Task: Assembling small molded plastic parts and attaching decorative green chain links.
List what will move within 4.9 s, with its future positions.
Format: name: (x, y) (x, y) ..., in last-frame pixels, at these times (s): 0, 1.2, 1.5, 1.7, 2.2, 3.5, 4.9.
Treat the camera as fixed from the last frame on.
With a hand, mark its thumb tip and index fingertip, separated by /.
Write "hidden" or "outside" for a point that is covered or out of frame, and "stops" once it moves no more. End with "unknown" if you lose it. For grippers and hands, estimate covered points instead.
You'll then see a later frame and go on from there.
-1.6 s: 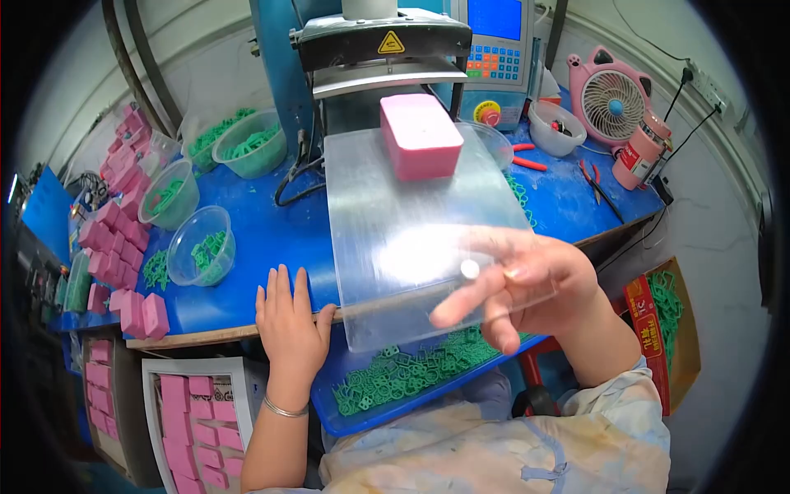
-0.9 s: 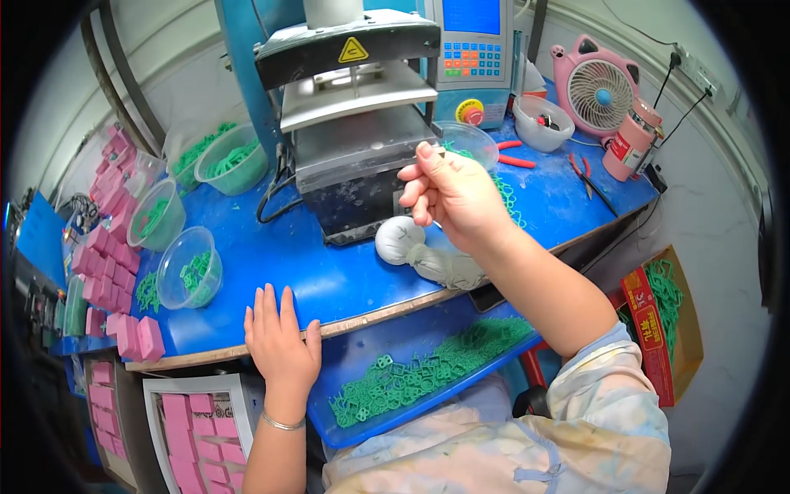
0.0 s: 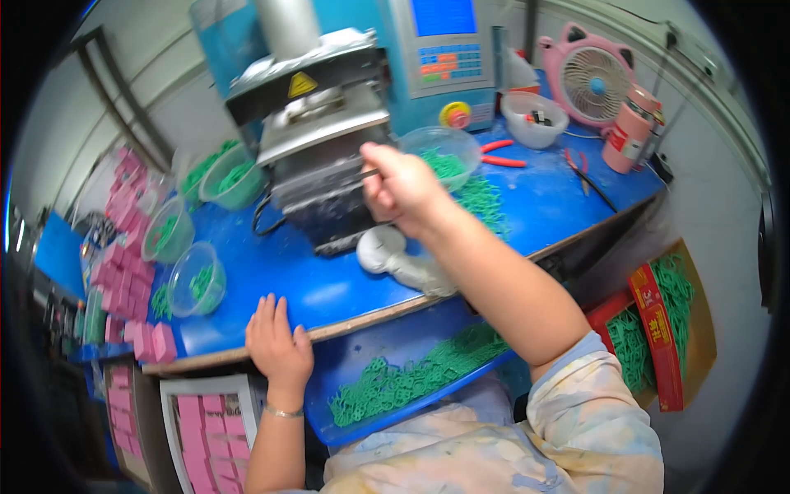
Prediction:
pink split mold: hidden hidden (207, 411) (248, 350) (314, 298) (306, 311) (282, 282)
pink and yellow mold insert: hidden hidden hidden hidden hidden (321, 290) (359, 384)
pink and yellow mold insert: hidden hidden hidden hidden hidden (349, 312) (345, 399)
green molded openwork part: hidden hidden hidden hidden hidden (338, 298) (357, 392)
left hand: (301, 327)/(281, 301) (246, 409)/(230, 419) (222, 408)/(194, 406) (271, 370)/(213, 338) (332, 317)/(308, 278) (314, 324)/(298, 287) (376, 400)/(357, 376)
right hand: (366, 143)/(377, 181) (372, 263)/(394, 272) (366, 348)/(374, 331) (333, 381)/(308, 323) (318, 322)/(328, 285) (329, 338)/(323, 291) (359, 381)/(349, 356)

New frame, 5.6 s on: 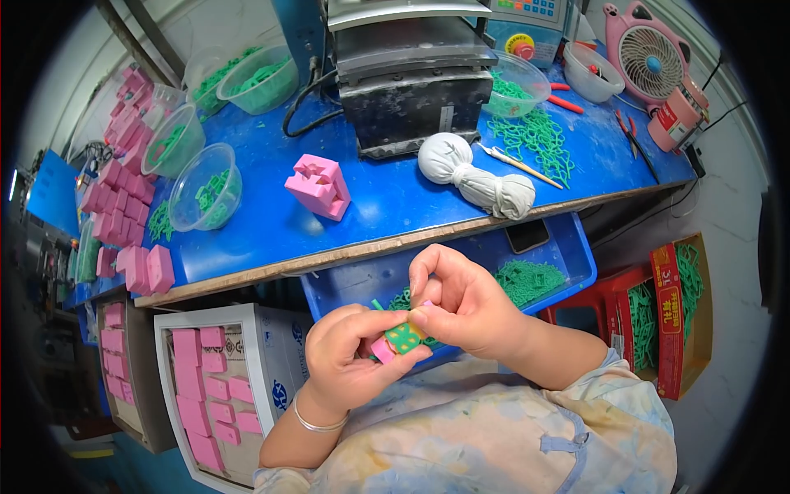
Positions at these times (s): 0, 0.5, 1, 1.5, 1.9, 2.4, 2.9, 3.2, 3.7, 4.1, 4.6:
pink and yellow mold insert: (423, 314) (415, 320) (426, 327) (419, 319) (415, 318) (406, 221) (415, 212) stops
pink and yellow mold insert: (385, 351) (378, 345) (378, 365) (373, 361) (372, 362) (339, 307) (361, 330) (374, 333) (374, 341) (378, 342) (382, 345)
green molded openwork part: (402, 337) (393, 333) (396, 352) (392, 345) (387, 344) (345, 308) (373, 319) (388, 323) (390, 334) (393, 336) (398, 337)
left hand: (428, 349)/(401, 318) (422, 338)/(398, 311) (426, 348)/(394, 325) (422, 351)/(386, 323) (414, 349)/(383, 323) (321, 306)/(353, 296) (357, 328)/(382, 329) (373, 338)/(385, 341) (372, 336)/(392, 339) (366, 334)/(369, 352) (380, 340)/(394, 363)
right hand: (414, 315)/(414, 288) (397, 334)/(398, 306) (399, 330)/(411, 311) (397, 313)/(411, 301) (398, 315)/(412, 296) (407, 202)/(426, 190) (388, 349)/(371, 291) (388, 346)/(376, 318) (390, 356)/(373, 330) (395, 355)/(376, 330) (402, 360)/(386, 335)

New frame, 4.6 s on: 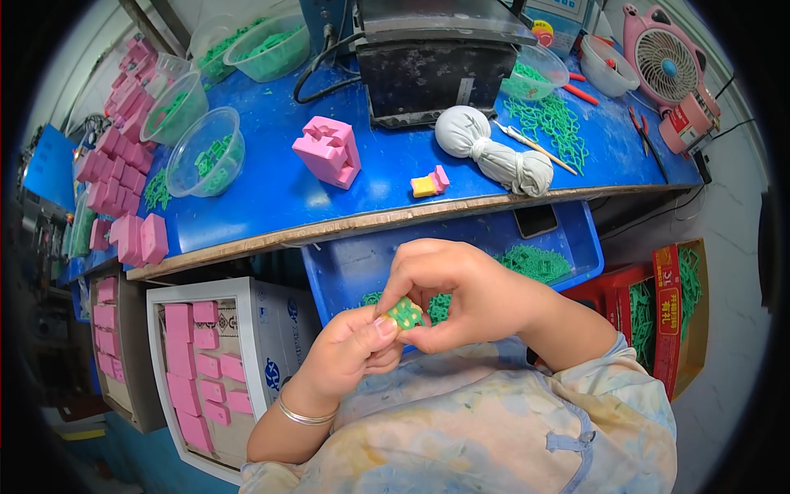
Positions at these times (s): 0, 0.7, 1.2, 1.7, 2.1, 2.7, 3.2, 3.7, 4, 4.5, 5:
pink and yellow mold insert: (430, 183) (430, 183) (430, 183) (430, 183) (430, 183) (430, 183) (423, 188) (389, 275) (384, 292) (409, 345) (402, 209)
pink and yellow mold insert: (388, 322) (302, 330) (376, 340) (364, 325) (374, 332) (241, 253) (170, 197) (350, 276) (363, 292) (386, 323) (407, 170)
green molded openwork part: (406, 314) (437, 287) (424, 320) (394, 312) (377, 313) (375, 315) (154, 169) hidden hidden hidden hidden
left hand: (386, 316)/(399, 343) (287, 335)/(305, 365) (406, 351)/(412, 311) (401, 330)/(395, 298) (405, 324)/(399, 309) (366, 299)/(362, 287) (186, 192)/(178, 177) (349, 284)/(340, 232) (379, 307)/(363, 241) (387, 333)/(347, 226) (358, 188)/(281, 135)
right hand: (409, 339)/(394, 311) (434, 310)/(414, 281) (446, 356)/(417, 318) (429, 330)/(429, 326) (418, 326)/(425, 324) (393, 295)/(424, 306) (428, 210)/(423, 173) (395, 300)/(383, 257) (391, 319)/(390, 293) (409, 358)/(382, 297) (402, 230)/(414, 148)

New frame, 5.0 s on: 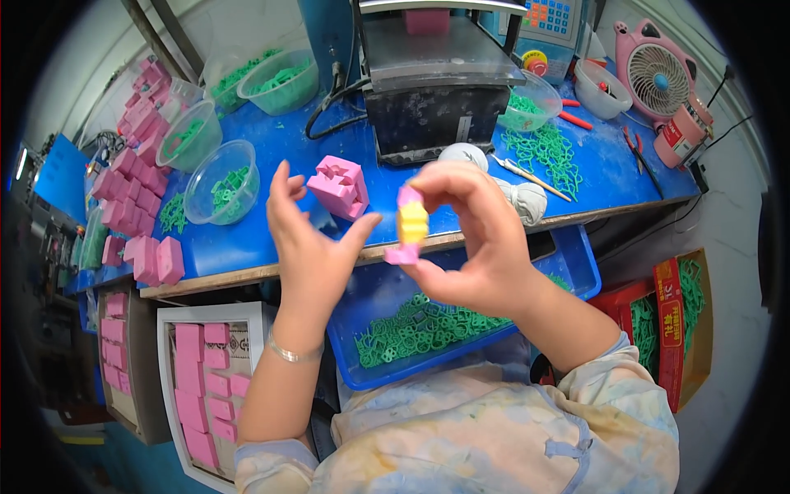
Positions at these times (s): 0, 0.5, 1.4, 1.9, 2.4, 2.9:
pink split mold: (338, 188) (370, 229) (404, 288) (415, 310) (404, 300) (359, 267)
pink and yellow mold insert: (407, 242) (398, 216) hidden hidden hidden hidden
pink and yellow mold insert: (411, 207) (397, 197) hidden hidden hidden hidden
left hand: (368, 220)/(297, 171) (352, 237)/(340, 200) (403, 289)/(388, 244) (410, 315)/(414, 255) (422, 330)/(401, 265) (380, 288)/(342, 223)
right hand: (408, 259)/(417, 188) (400, 233)/(396, 185) (425, 272)/(408, 235) (429, 298)/(420, 268) (420, 319)/(428, 284) (440, 255)/(419, 212)

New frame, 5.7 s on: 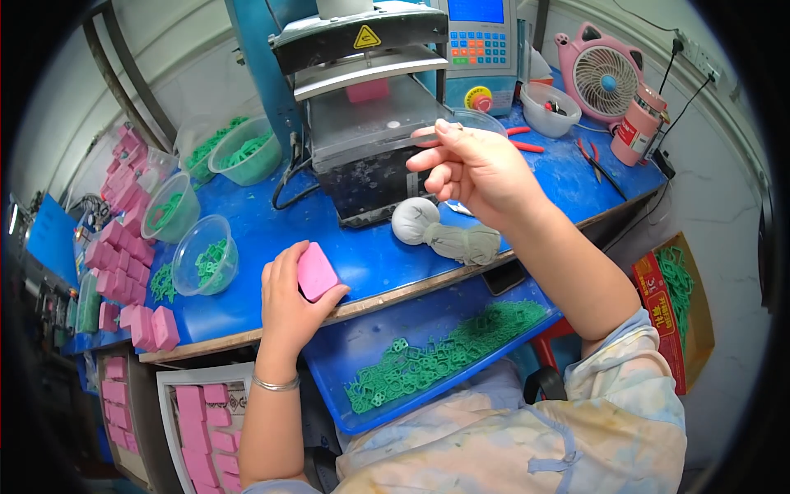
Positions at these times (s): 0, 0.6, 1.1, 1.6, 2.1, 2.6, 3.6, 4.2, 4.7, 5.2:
clear plastic plate: (377, 121) (370, 136) (364, 145) (382, 127) stops
pink split mold: (315, 272) (323, 269) (326, 275) (186, 420) (232, 399) (235, 393) stops
pink split mold: (219, 416) (219, 416) (219, 416) (219, 416) (219, 416) (220, 417) (330, 283) (324, 279) (314, 287) (317, 285)
green part on pink-yellow inserts: hidden hidden hidden hidden hidden hidden hidden hidden (329, 287) (357, 268)
left hand: (338, 291)/(306, 246) (335, 289)/(285, 235) (330, 296)/(290, 246) (207, 409)/(167, 408) (242, 392)/(225, 394) (241, 419)/(219, 425) (346, 308)/(314, 256) (339, 300)/(309, 263) (313, 299)/(299, 265) (322, 299)/(305, 264)
right hand: (445, 122)/(421, 139) (415, 118)/(420, 157) (406, 114)/(415, 155) (429, 101)/(448, 141) (434, 103)/(449, 140) (417, 163)/(428, 212) (328, 320)/(334, 262) (330, 303)/(328, 259) (343, 311)/(326, 253) (356, 298)/(340, 246)

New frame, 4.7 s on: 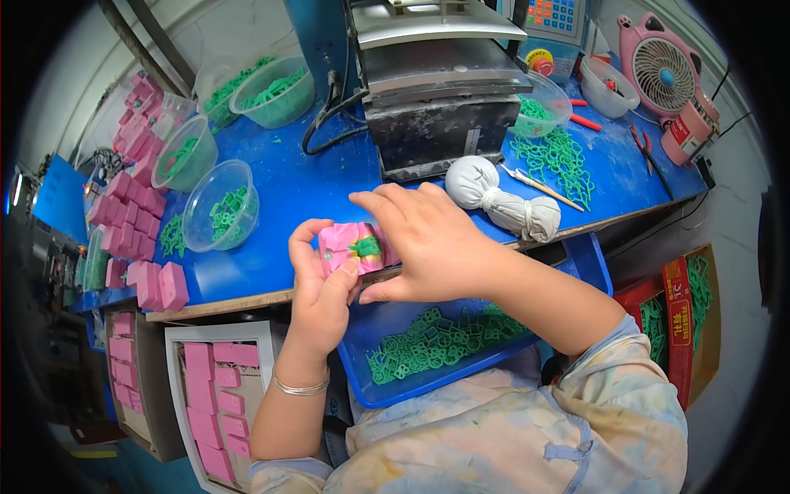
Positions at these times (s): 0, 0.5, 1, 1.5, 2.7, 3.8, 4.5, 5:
pink split mold: (349, 248) (354, 246) (324, 214) stops
green part on pink-yellow inserts: (367, 248) (409, 232) (455, 253) (420, 336) (431, 367) (434, 364) (437, 379) (436, 392)
left hand: (347, 262)/(331, 220) (358, 262)/(338, 220) (356, 266)/(305, 219) (412, 358)/(393, 335) (449, 377)/(430, 354) (419, 376)/(407, 355) (430, 384)/(427, 389) (428, 402)/(416, 404)
right hand: (379, 276)/(366, 209) (403, 268)/(390, 203) (471, 235)/(410, 258) (436, 327)/(415, 299) (438, 353)/(440, 342) (430, 392)/(425, 344) (444, 393)/(443, 370) (451, 405)/(450, 383)

